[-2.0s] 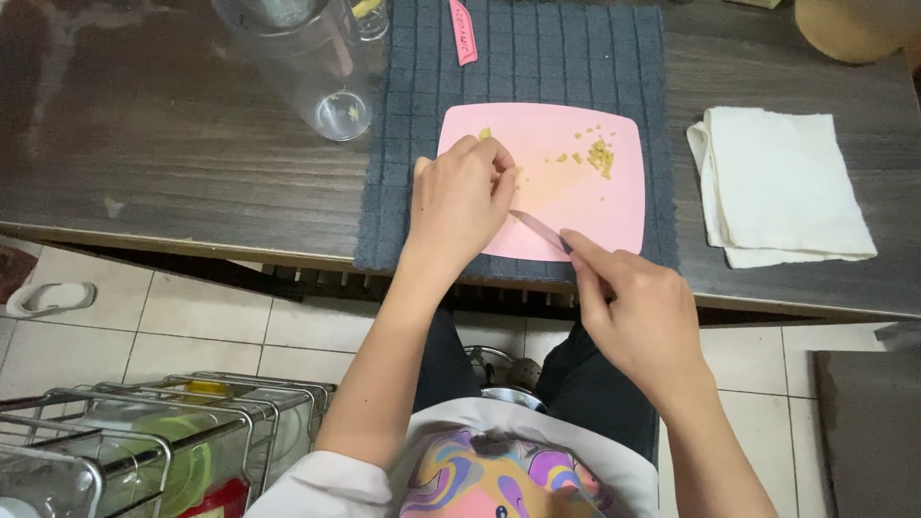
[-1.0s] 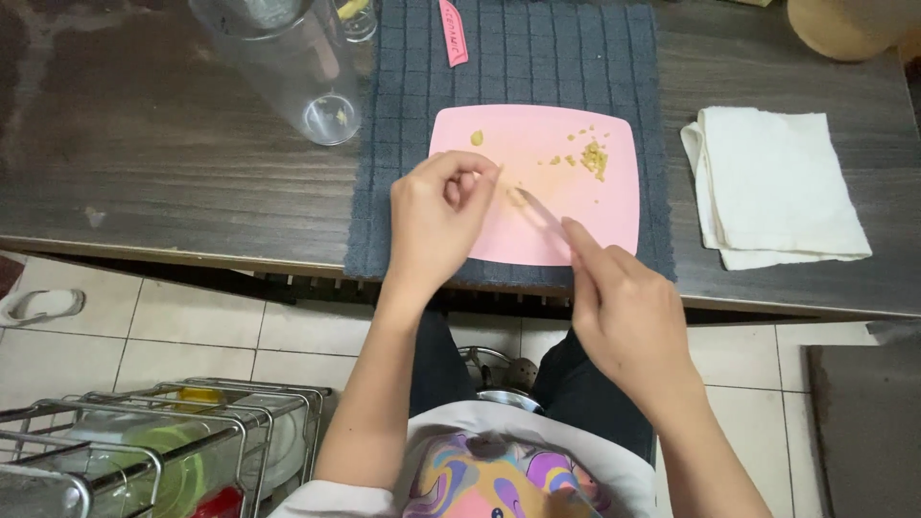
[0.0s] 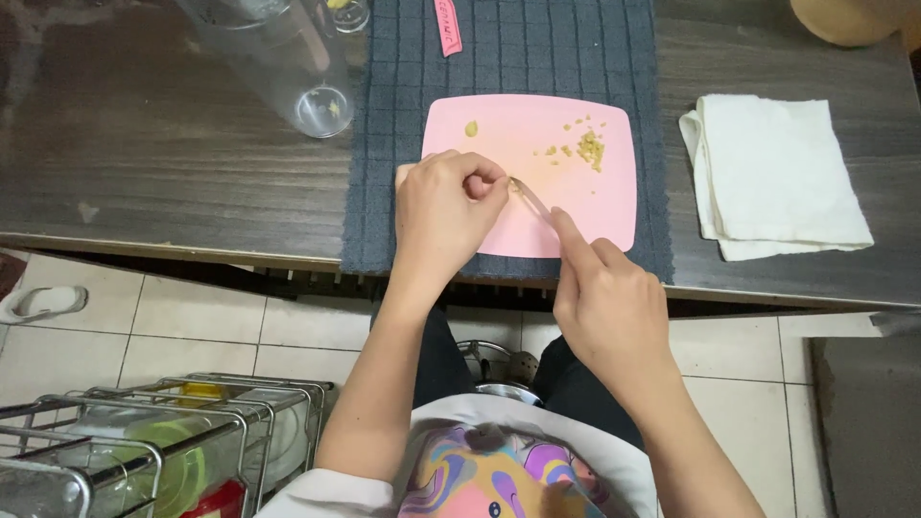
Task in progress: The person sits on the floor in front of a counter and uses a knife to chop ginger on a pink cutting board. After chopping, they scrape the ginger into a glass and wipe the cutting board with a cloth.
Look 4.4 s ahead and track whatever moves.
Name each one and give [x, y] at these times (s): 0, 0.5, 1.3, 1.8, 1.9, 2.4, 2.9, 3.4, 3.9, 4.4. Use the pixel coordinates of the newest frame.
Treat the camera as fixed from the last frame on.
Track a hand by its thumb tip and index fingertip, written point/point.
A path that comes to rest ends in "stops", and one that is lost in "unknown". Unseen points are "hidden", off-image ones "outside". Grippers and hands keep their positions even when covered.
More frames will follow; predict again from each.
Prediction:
small knife with pink handle: [551, 220] [547, 216] [550, 217] [550, 221] [553, 223] [554, 217] [546, 222] [573, 210] [551, 230] [547, 223]
right hand: [575, 259]/[553, 219] [573, 259]/[549, 215] [576, 260]/[552, 214] [579, 270]/[552, 221] [581, 263]/[554, 215] [575, 260]/[556, 215] [571, 264]/[549, 218] [592, 242]/[577, 201] [574, 261]/[554, 221] [570, 258]/[550, 218]

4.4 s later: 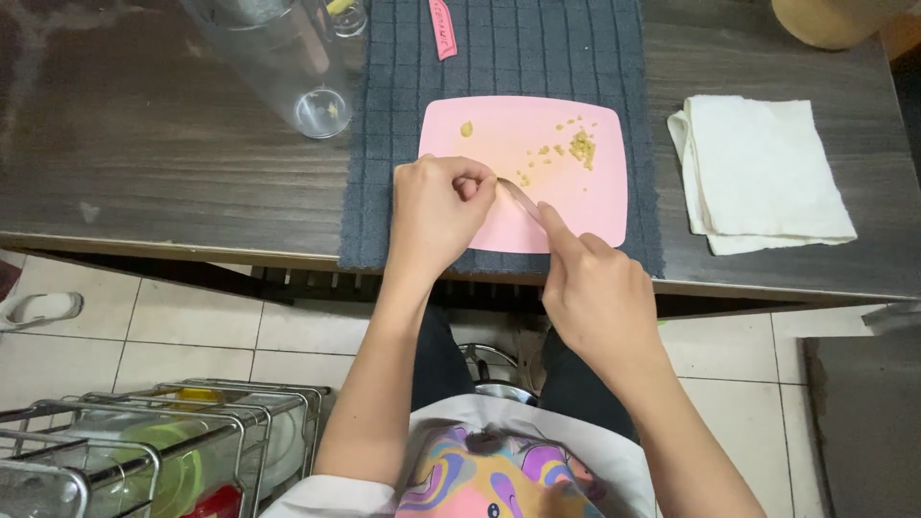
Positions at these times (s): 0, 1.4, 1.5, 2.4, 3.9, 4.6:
small knife with pink handle: [540, 217] [543, 226] [574, 210] [589, 196] [550, 208] [539, 212]
small ginger slice: [466, 129] [466, 129] [466, 129] [466, 129] [498, 175] [500, 174]
left hand: [483, 186]/[491, 189] [480, 169]/[487, 170] [481, 170]/[488, 172] [475, 158]/[479, 151] [486, 179]/[489, 173] [496, 180]/[495, 177]
right hand: [563, 251]/[543, 212] [563, 256]/[551, 220] [590, 249]/[578, 207] [606, 224]/[599, 196] [570, 232]/[555, 206] [562, 242]/[547, 207]

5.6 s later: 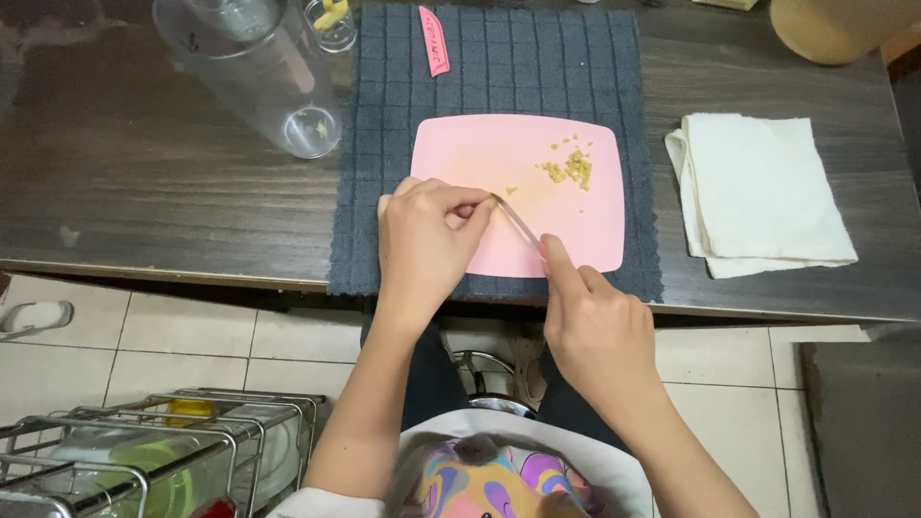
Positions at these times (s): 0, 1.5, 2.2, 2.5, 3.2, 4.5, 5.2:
small knife with pink handle: [538, 245] [537, 249] [532, 255] [532, 245] [550, 263] [557, 259] [547, 257]
left hand: [488, 204]/[488, 200] [488, 206]/[488, 200] [485, 206]/[486, 203] [485, 207]/[486, 204] [486, 213]/[505, 203] [497, 212]/[501, 219] [495, 212]/[499, 220]
right hand: [556, 274]/[546, 241] [554, 280]/[543, 246] [555, 300]/[539, 256] [555, 285]/[541, 244] [575, 298]/[561, 259] [577, 291]/[564, 257] [568, 291]/[555, 254]

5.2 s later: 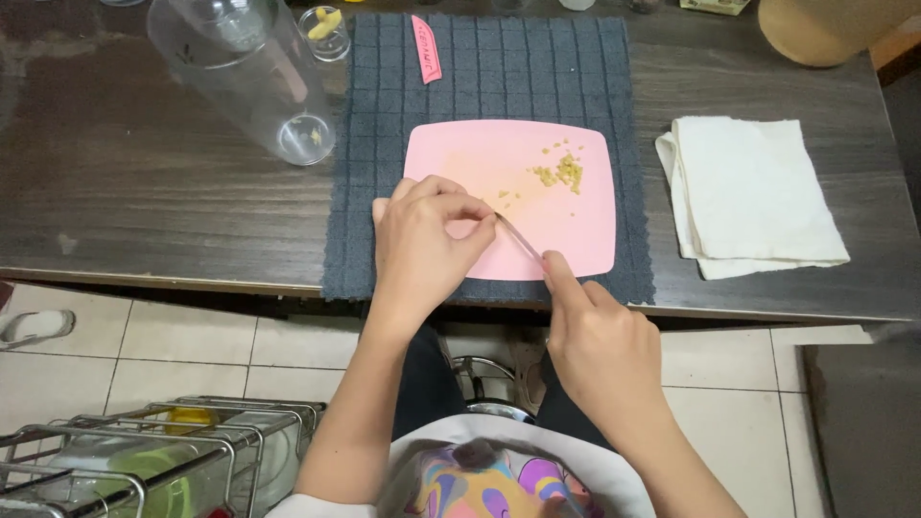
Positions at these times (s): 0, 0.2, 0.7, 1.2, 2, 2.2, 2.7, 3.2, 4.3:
small knife with pink handle: [541, 260] [542, 264] [548, 261] [546, 263] [534, 264] [566, 246] [549, 239] [547, 239] [554, 240]
small ginger slice: [497, 217] [496, 218] [496, 217] [492, 218] [487, 206] [483, 203] [497, 194] [501, 196] [505, 195]
left hand: [489, 216]/[492, 225] [494, 220]/[487, 221] [486, 221]/[488, 219] [486, 220]/[483, 218] [460, 203]/[472, 185] [470, 209]/[475, 200] [488, 214]/[492, 196] [492, 211]/[493, 203] [493, 200]/[494, 198]
right hand: [562, 294]/[549, 258] [564, 294]/[551, 260] [566, 289]/[553, 258] [564, 290]/[553, 260] [551, 291]/[539, 263] [580, 278]/[574, 249] [564, 266]/[557, 236] [566, 269]/[554, 234] [571, 266]/[561, 240]

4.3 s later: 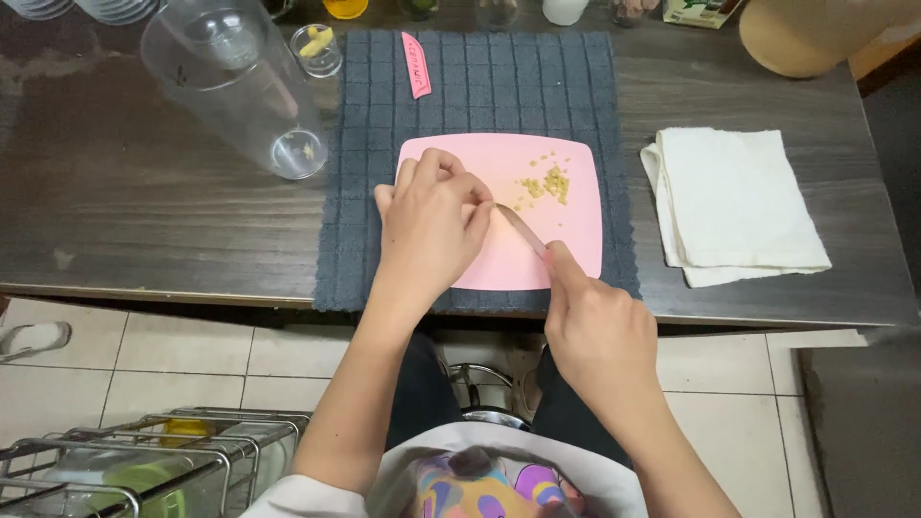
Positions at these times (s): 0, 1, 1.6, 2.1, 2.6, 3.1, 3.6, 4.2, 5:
small knife with pink handle: [543, 250] [533, 256] [539, 257] [530, 253] [528, 254] [532, 255] [530, 260] [529, 262] [526, 266]
small ginger slice: [494, 206] [493, 210] [490, 209] [477, 216] [478, 217] [481, 218] [478, 219] stops
left hand: [483, 211]/[483, 209] [485, 215]/[482, 216] [478, 212]/[482, 209] [468, 225]/[466, 220] [470, 223]/[470, 219] [474, 227]/[471, 219] [470, 223]/[469, 220] [470, 226]/[473, 221] [463, 222]/[466, 217]
right hand: [559, 276]/[549, 249] [550, 290]/[540, 256] [560, 288]/[546, 255] [548, 285]/[535, 254] [554, 285]/[535, 249] [556, 287]/[535, 253] [553, 287]/[535, 254] [550, 291]/[537, 259] [544, 292]/[531, 262]

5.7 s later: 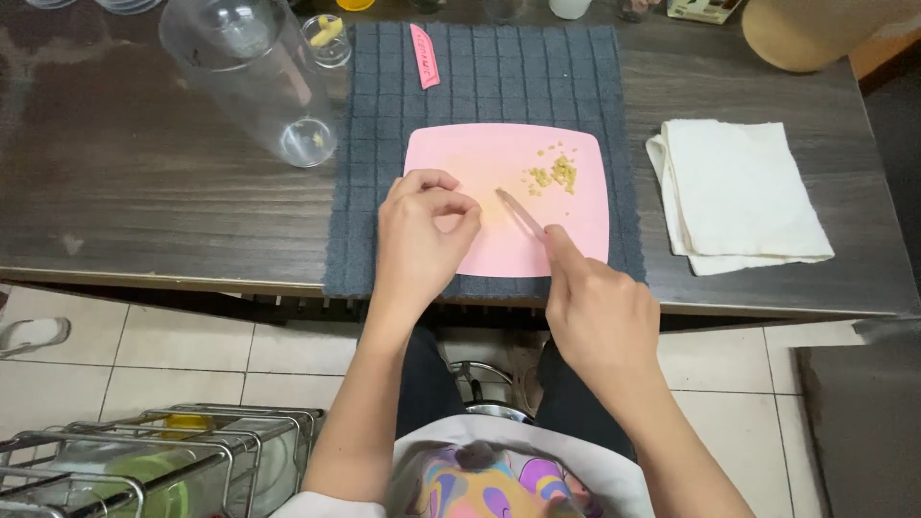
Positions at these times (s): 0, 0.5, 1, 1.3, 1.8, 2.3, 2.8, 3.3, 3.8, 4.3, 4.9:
small knife with pink handle: [543, 236] [532, 255] [525, 253] [549, 243] [580, 229] [611, 208] [608, 205] [617, 188] [557, 4] outside [256, 55]
pink cutting board: [505, 199] [505, 199] [505, 199] [505, 199] [505, 199] [509, 201] [501, 193] [489, 184] [337, 163] [93, 2] [131, 118]
pile of chopped ginger: [558, 173] [558, 173] [558, 173] [558, 173] [558, 173] [558, 173] [556, 168] [553, 142] [422, 79] outside [181, 35]
left hand: [473, 214]/[475, 210] [473, 213]/[474, 207] [472, 216]/[473, 210] [471, 217]/[473, 214] [486, 203]/[491, 203] [421, 172]/[408, 150] [444, 167]/[406, 142] [395, 180]/[382, 135] [169, 180]/[172, 99] outside outside
right hand: [562, 257]/[548, 229] [553, 275]/[537, 249] [542, 278]/[532, 249] [564, 278]/[551, 250] [589, 250]/[589, 228] [620, 231]/[615, 205] [618, 231]/[614, 202] [632, 211]/[626, 191] [580, 49]/[565, 2] outside [296, 28]/[279, 43]

